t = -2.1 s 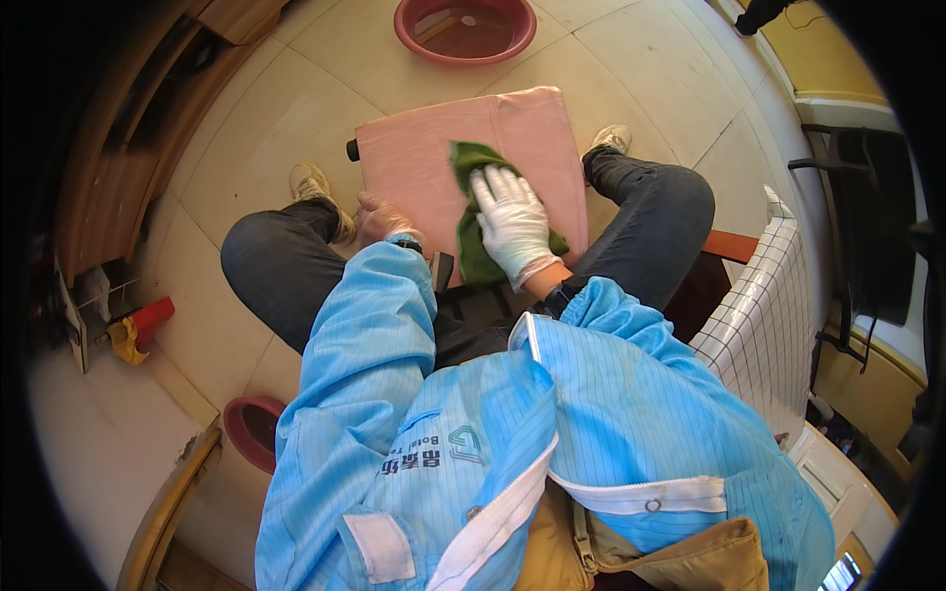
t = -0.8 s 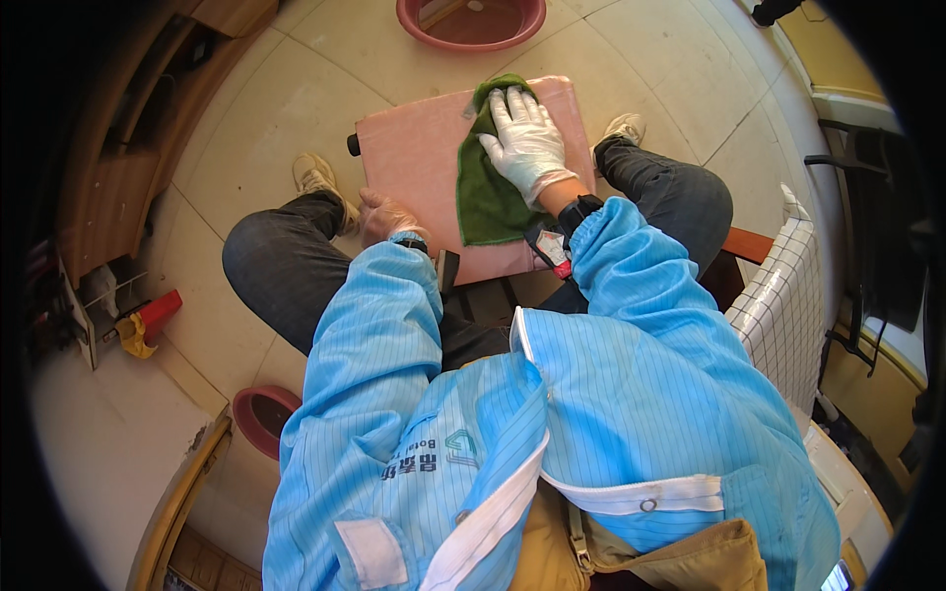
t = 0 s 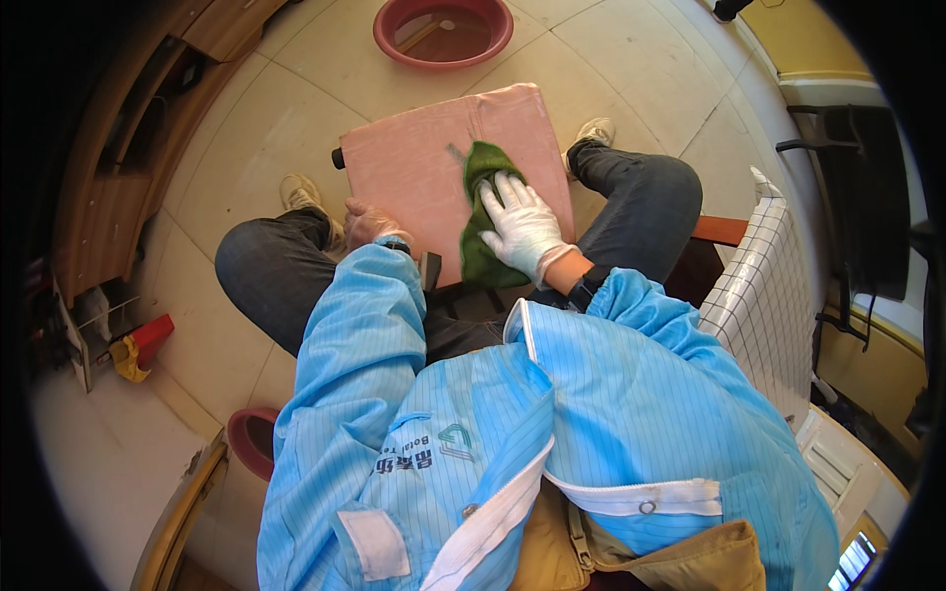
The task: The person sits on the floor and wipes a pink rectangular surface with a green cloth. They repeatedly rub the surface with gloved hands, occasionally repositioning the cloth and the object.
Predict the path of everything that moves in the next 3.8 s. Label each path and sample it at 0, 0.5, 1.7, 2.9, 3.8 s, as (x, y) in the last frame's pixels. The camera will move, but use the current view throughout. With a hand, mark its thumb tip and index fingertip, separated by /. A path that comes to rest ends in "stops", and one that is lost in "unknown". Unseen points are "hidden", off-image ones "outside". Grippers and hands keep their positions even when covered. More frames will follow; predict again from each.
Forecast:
green cleaning cloth: (492, 214) (497, 221) (494, 168) (495, 217) (546, 189)
right hand: (485, 236)/(487, 185) (493, 238)/(501, 192) (480, 126)/(497, 89) (511, 269)/(498, 212) (538, 230)/(551, 176)

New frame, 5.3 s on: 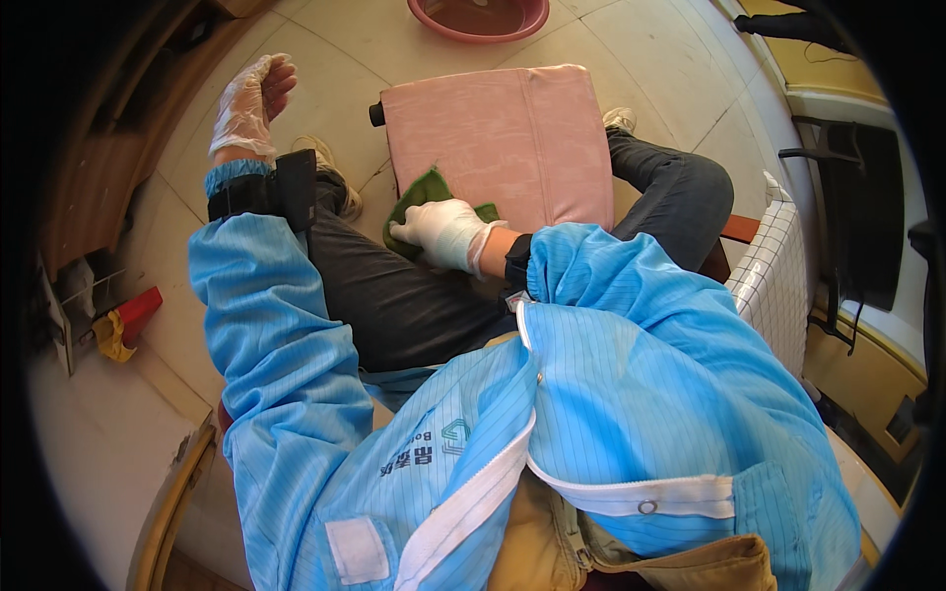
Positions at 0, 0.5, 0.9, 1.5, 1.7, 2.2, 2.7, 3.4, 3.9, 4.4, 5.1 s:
green cleaning cloth: (429, 210) (455, 218) (492, 214) (584, 170) (579, 162) (563, 136) (551, 110) (533, 76) (545, 118) (555, 184) (600, 154)
left hand: (266, 59)/(281, 59) (284, 64)/(296, 71) (286, 65)/(298, 73) (292, 59)/(305, 66) (295, 58)/(307, 66) (327, 73)/(324, 82) (451, 140)/(415, 112) (452, 147)/(413, 121) (448, 143)/(410, 117) stops
right hand: (428, 263)/(409, 238) (463, 267)/(445, 261) (510, 246)/(502, 243) (600, 201)/(584, 200) (596, 187)/(577, 183) (575, 153)/(557, 141) (549, 121)/(545, 106) (533, 80)/(530, 64) (533, 142)/(534, 127) (542, 218)/(541, 194) (616, 142)/(606, 126)

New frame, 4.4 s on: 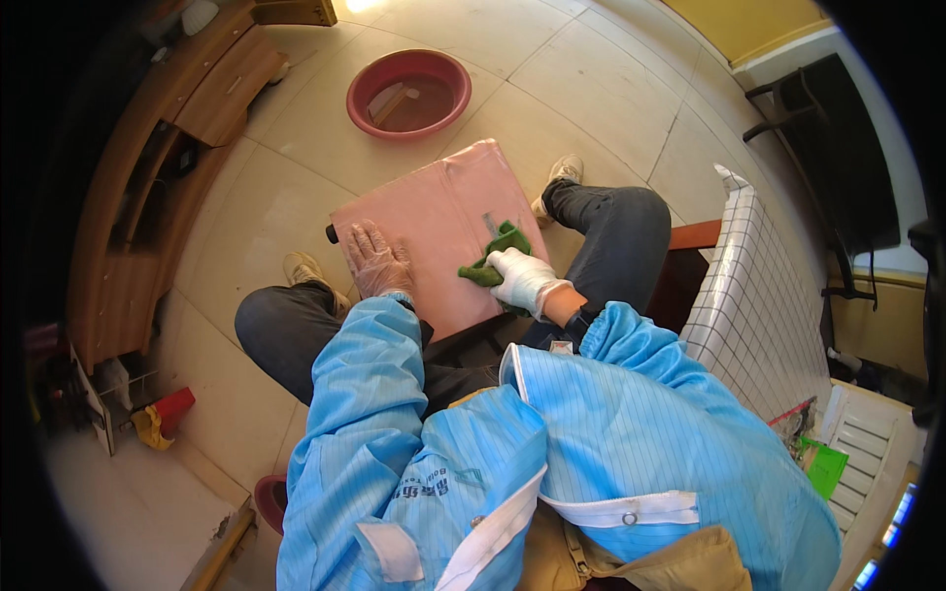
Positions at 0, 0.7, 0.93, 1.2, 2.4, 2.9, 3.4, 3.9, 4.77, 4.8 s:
green cleaning cloth: (500, 256) (514, 220) (492, 211) (484, 209) (472, 185) (481, 286) (475, 291) (475, 304) (434, 217) (433, 215)
right hand: (494, 290)/(490, 268) (522, 205)/(517, 191) (511, 209)/(547, 174) (471, 234)/(491, 181) (480, 202)/(476, 168) (506, 299)/(484, 273) (496, 294)/(480, 267) (500, 306)/(491, 290) (453, 208)/(452, 194) (451, 205)/(451, 191)

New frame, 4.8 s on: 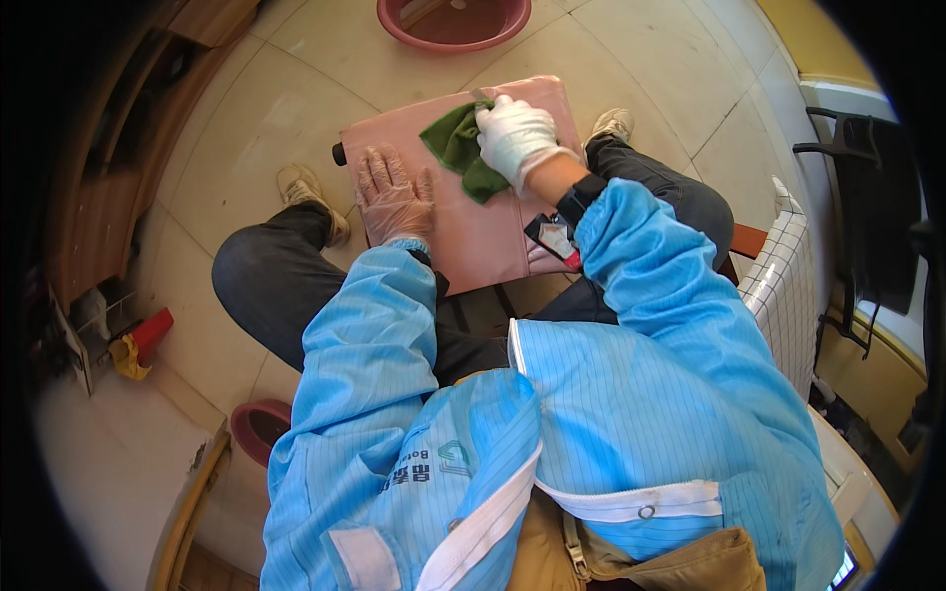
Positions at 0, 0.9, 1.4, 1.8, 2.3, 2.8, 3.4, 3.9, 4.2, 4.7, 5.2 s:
green cleaning cloth: (466, 146) (468, 170) (469, 173) (511, 251) (445, 178) (484, 230) (460, 184) (449, 152) (384, 133) (390, 199) (458, 200)
left hand: (423, 171)/(384, 146) (425, 169)/(384, 144) (423, 169)/(384, 143) (419, 166)/(382, 140) (425, 143)/(385, 124) (484, 272)/(514, 233) (451, 220)/(462, 173) (469, 179)/(459, 136) (404, 144)/(372, 114) (419, 227)/(393, 188) (475, 238)/(472, 184)
right hand: (490, 140)/(491, 123) (487, 166)/(497, 145) (486, 172)/(494, 152) (509, 240)/(498, 223) (552, 107)/(566, 101) (548, 144)/(549, 140) (541, 136)/(547, 133) (546, 132)/(557, 132) (544, 130)/(558, 132) (540, 127)/(547, 129) (553, 141)/(546, 139)

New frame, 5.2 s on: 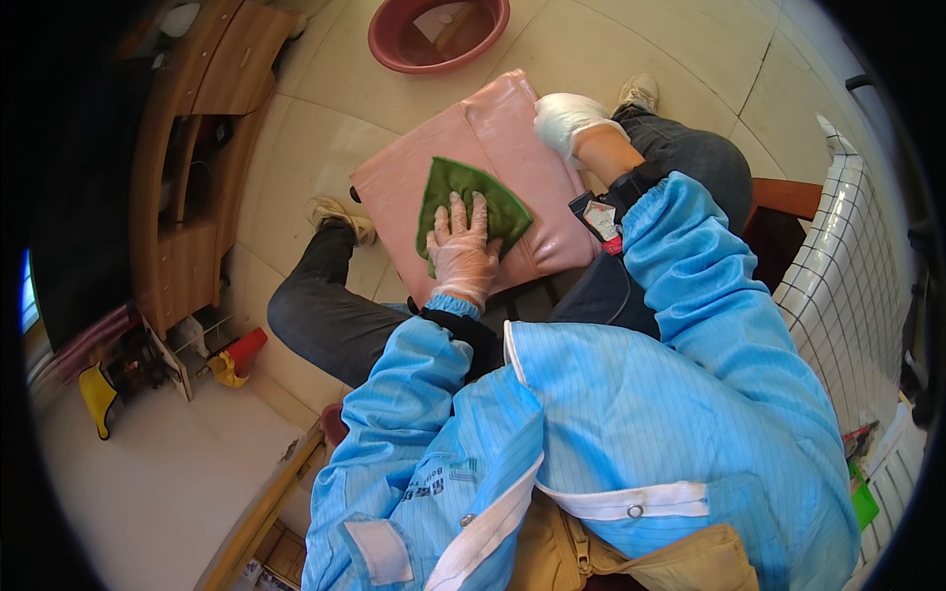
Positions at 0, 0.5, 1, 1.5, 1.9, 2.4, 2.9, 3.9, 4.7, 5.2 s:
green cleaning cloth: (469, 211) (441, 154) (408, 158) (402, 187) (394, 148) (414, 40) (395, 108) (348, 147) (445, 196) (445, 196)
left hand: (495, 244)/(478, 194) (465, 168)/(436, 133) (426, 163)/(397, 135) (383, 170)/(384, 168) (369, 127)/(374, 131) (420, 67)/(431, 33) (386, 144)/(372, 98) (343, 146)/(336, 133) (653, 185)/(615, 156) (657, 193)/(649, 197)
right hand: (548, 132)/(546, 131) (549, 130)/(547, 123) (548, 126)/(549, 124) (473, 125)/(491, 122) (414, 224)/(434, 266) (409, 207)/(411, 229) (413, 190)/(440, 173) (404, 99)/(370, 127) outside/(586, 7) (580, 15)/(582, 25)

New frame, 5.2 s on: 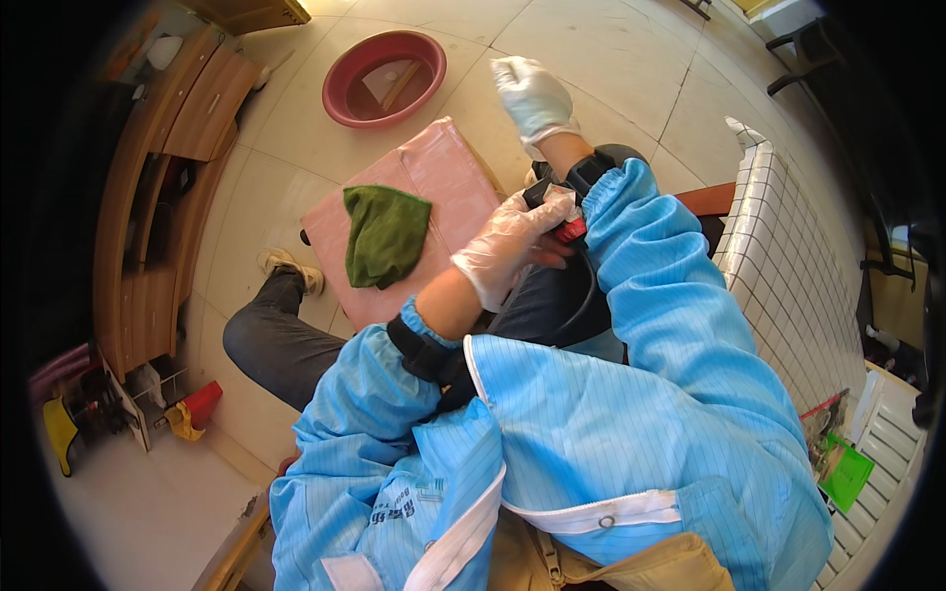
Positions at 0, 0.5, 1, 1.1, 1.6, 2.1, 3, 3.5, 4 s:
green cleaning cloth: (386, 232) (386, 232) (386, 232) (386, 232) (391, 223) (411, 225) (429, 157) (461, 214) (472, 238)
left hand: (561, 199)/(560, 209) (445, 168)/(442, 148) (498, 162)/(499, 149) (501, 166)/(501, 152) (394, 239)/(376, 210) (431, 273)/(420, 221) (440, 194)/(429, 144) (457, 257)/(470, 218) (466, 270)/(479, 239)
right hand: (498, 63)/(501, 73) (478, 78)/(456, 93) (469, 70)/(434, 89) (475, 66)/(434, 84) (444, 139)/(462, 137) (467, 175)/(485, 177) (477, 180)/(490, 182) stops

